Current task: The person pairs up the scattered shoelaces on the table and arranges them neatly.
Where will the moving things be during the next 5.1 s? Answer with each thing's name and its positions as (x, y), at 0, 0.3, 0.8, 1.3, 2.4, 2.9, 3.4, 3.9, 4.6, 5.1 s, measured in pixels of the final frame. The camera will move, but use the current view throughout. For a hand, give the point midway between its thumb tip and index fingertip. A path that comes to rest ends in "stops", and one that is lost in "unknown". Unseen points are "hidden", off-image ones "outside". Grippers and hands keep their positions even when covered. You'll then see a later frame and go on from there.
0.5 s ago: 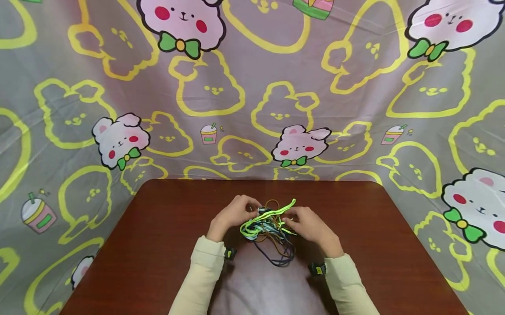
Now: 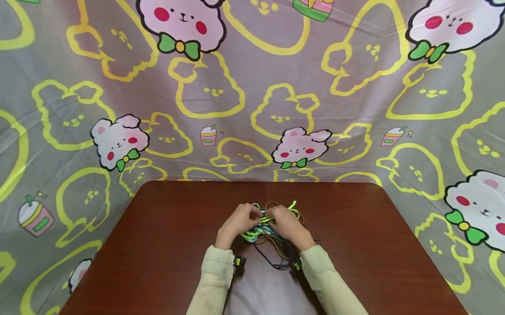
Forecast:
neon green shoelace: (265, 220) (266, 221) (267, 217) (272, 210) (276, 198) (274, 197) (273, 197) (272, 198) (266, 196) (264, 201)
left hand: (261, 219) (265, 222) (265, 216) (258, 211) (230, 199) (216, 192) (204, 190) (194, 190) (182, 192) (185, 198)
right hand: (268, 221) (266, 222) (271, 219) (288, 212) (325, 201) (333, 201) (343, 202) (347, 201) (350, 200) (342, 204)

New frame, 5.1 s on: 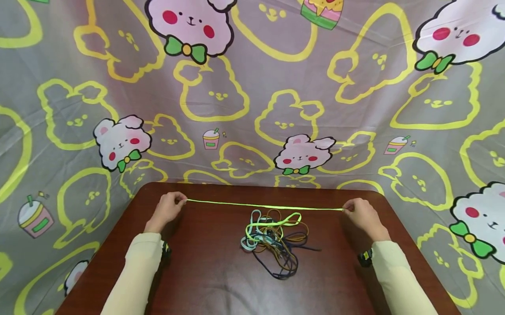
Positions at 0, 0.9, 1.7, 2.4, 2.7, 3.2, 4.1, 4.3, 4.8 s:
neon green shoelace: (273, 224) (273, 224) (273, 224) (273, 224) (273, 224) (273, 225) (268, 221) (274, 227) (293, 223)
left hand: (185, 200) (191, 195) (188, 198) (195, 198) (222, 190) (242, 193) (269, 209) (272, 220) (284, 239)
right hand: (344, 211) (337, 205) (343, 206) (322, 201) (299, 217) (294, 228) unknown

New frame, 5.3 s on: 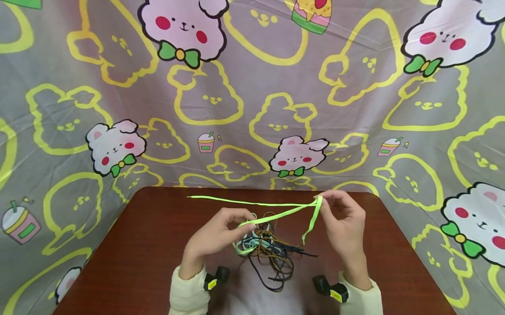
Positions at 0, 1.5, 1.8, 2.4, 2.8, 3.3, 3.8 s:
neon green shoelace: (280, 214) (270, 195) (273, 197) (269, 199) (266, 199) (265, 199) (265, 195)
left hand: (256, 229) (216, 196) (212, 200) (198, 196) (193, 191) (184, 188) (172, 187)
right hand: (319, 199) (332, 196) (339, 193) (343, 201) (344, 210) (348, 212) (359, 206)

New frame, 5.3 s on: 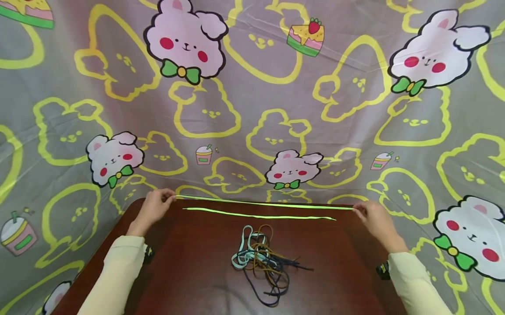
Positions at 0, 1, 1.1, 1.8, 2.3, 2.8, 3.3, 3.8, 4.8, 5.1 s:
neon green shoelace: (264, 204) (260, 217) stops
brown shoelace: (264, 249) (264, 249) (264, 249) (264, 249) (264, 249) (264, 249) (262, 243) (256, 229) (262, 234) (264, 229)
left hand: (174, 197) (180, 213) (180, 212) (183, 208) (182, 201) (225, 209) (237, 215) (246, 219) (244, 233) (237, 230)
right hand: (355, 211) (337, 224) (338, 223) (338, 222) (333, 216) (286, 228) (271, 235) unknown

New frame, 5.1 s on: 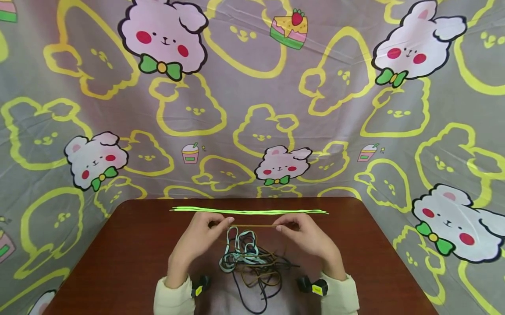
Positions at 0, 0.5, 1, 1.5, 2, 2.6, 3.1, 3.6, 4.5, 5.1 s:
brown shoelace: (253, 226) (253, 221) (256, 215) (259, 213) (262, 212) (263, 211) (261, 230) (258, 230) (257, 220) (257, 220)
left hand: (225, 229) (219, 225) (211, 223) (206, 222) (200, 222) (181, 216) (163, 213) (148, 221) (148, 220) (144, 220)
right hand: (276, 228) (286, 223) (301, 213) (314, 209) (330, 207) (349, 211) (354, 215) (355, 217) (360, 219) (362, 217)

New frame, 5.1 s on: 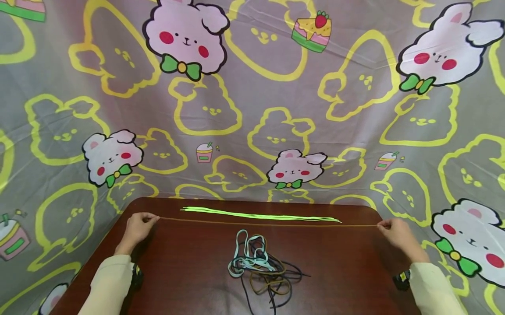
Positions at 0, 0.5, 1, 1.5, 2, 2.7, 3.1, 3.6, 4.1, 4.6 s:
left hand: (155, 219) (157, 219) (158, 219) (157, 218) (157, 218) (152, 221) (148, 216) (209, 198) (240, 211) (238, 214)
right hand: (378, 228) (375, 233) (375, 233) (377, 232) (378, 232) (373, 229) (368, 223) (295, 223) (265, 242) (256, 255)

